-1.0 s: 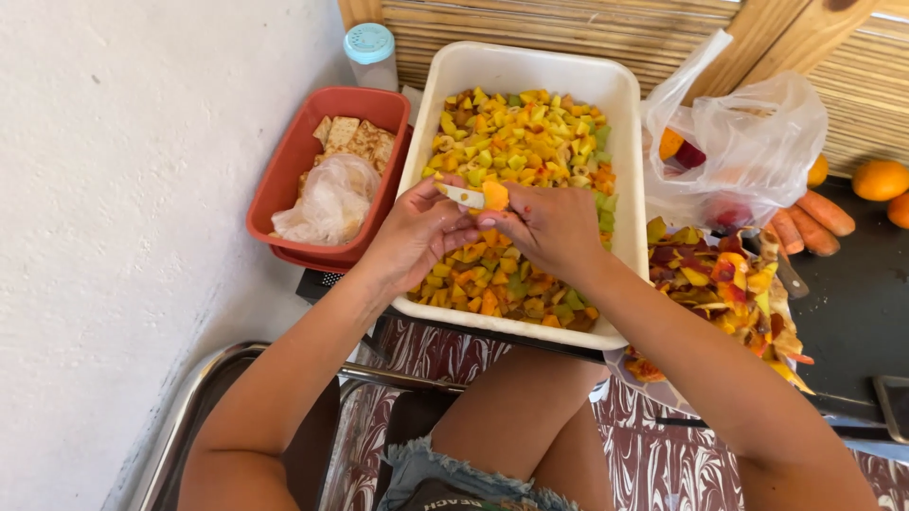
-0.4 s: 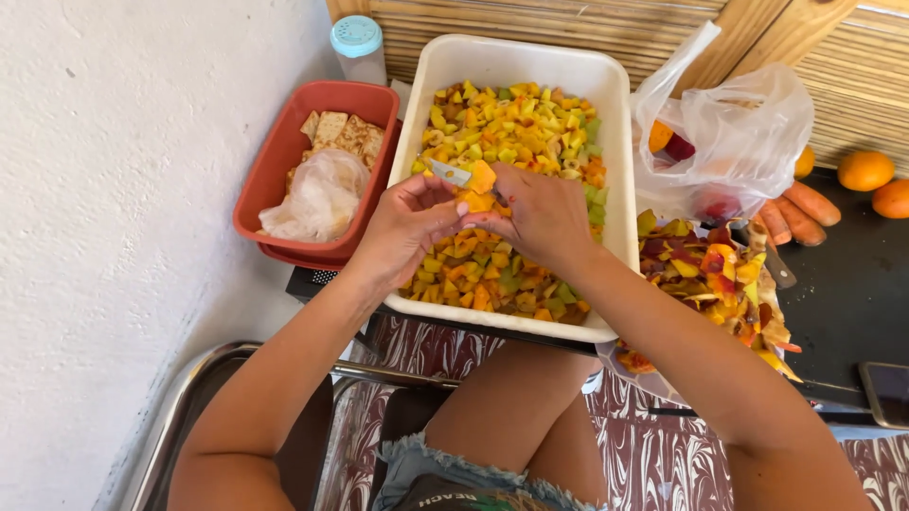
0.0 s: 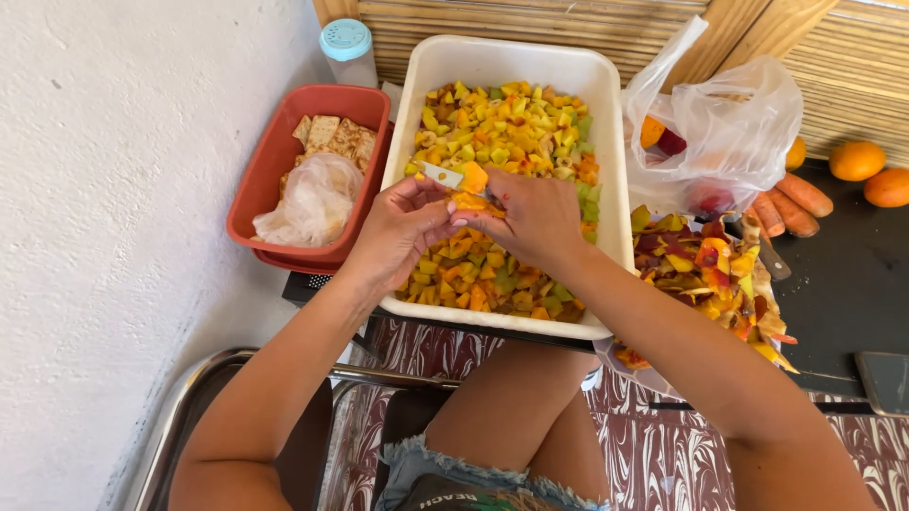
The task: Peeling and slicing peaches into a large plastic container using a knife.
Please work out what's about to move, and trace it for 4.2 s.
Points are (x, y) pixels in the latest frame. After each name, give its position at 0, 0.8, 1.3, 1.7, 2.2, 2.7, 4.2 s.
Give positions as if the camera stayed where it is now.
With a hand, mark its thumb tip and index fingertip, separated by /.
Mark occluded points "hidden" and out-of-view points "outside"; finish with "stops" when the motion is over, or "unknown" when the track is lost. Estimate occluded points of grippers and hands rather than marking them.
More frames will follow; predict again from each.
kitchen knife with dark handle: (456, 180) (468, 182) (473, 178) (511, 182) (741, 205) outside outside
peeled peach piece: (469, 202) (458, 209) (450, 195) (418, 189) (454, 262) hidden hidden
left hand: (453, 206)/(448, 188) (465, 226)/(440, 197) (448, 207)/(422, 185) (421, 204)/(401, 181) (473, 279)/(485, 259) (811, 328)/(811, 328) (703, 219)/(699, 217)
right hand: (452, 217)/(496, 205) (463, 213)/(494, 212) (483, 192)/(529, 215) (523, 220)/(564, 186) (856, 168)/(819, 211) outside outside

